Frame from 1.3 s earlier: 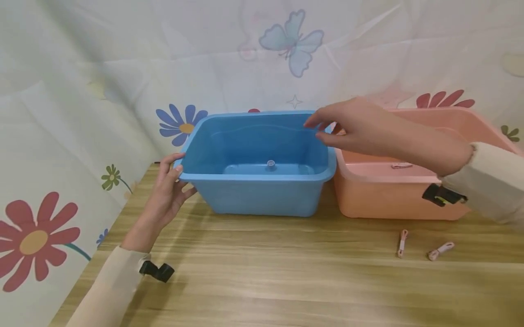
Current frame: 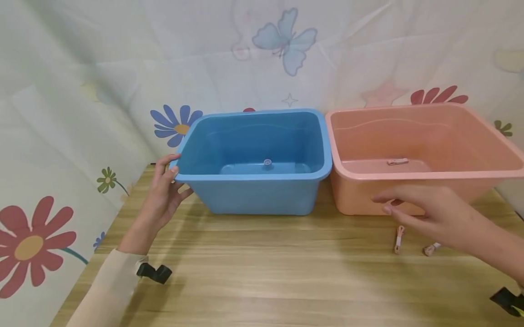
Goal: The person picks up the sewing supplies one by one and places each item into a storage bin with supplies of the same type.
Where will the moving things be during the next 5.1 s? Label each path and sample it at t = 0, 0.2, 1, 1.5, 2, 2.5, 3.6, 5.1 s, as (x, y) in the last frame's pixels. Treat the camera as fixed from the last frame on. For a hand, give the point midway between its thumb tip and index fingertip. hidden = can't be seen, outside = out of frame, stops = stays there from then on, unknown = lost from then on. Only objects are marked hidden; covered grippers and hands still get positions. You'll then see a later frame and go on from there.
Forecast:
pink thread skein with white label: (433, 247) (433, 247) (433, 247) (433, 247) (431, 241) (438, 237) (427, 226) (428, 194)
right hand: (372, 207) (370, 215) (381, 223) (410, 229) (419, 240) (423, 235) (414, 224) (414, 187)

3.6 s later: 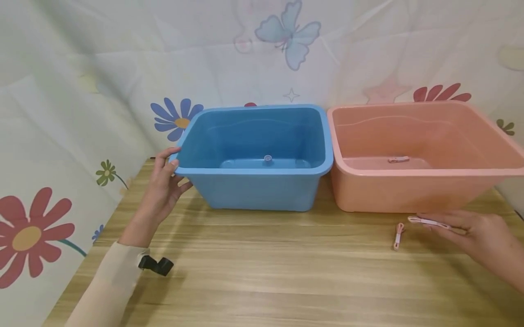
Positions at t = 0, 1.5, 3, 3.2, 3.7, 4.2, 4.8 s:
pink thread skein with white label: (429, 223) (434, 188) (425, 163) (424, 159) (418, 155) (409, 151) (408, 152)
right hand: (414, 222) (416, 184) (412, 163) (410, 159) (403, 157) (392, 160) (395, 157)

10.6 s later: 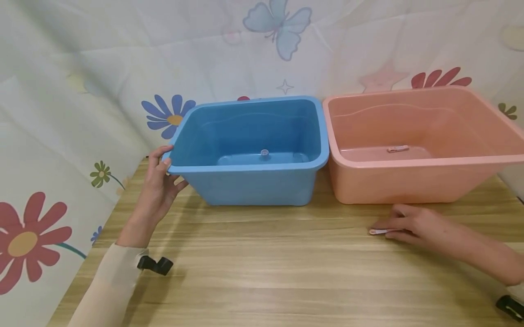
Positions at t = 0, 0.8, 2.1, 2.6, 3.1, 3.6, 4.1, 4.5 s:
pink thread skein with white label: (381, 232) (387, 247) (385, 232) (368, 234) (358, 236) (362, 218) (365, 211) (366, 210)
right hand: (370, 231) (373, 248) (372, 233) (357, 235) (342, 236) (354, 221) (358, 211) (363, 212)

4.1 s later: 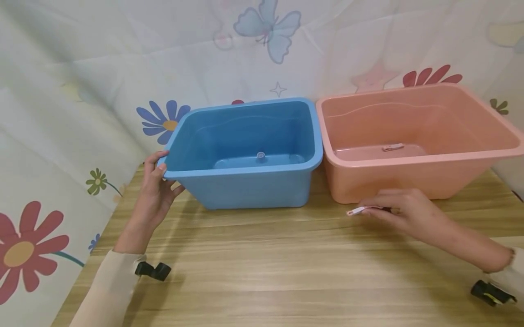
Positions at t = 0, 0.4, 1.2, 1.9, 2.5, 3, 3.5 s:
pink thread skein with white label: (360, 210) (360, 209) (372, 178) (391, 148) (391, 125) (397, 113) (391, 102)
right hand: (354, 210) (357, 211) (371, 184) (392, 153) (392, 127) (396, 115) (388, 107)

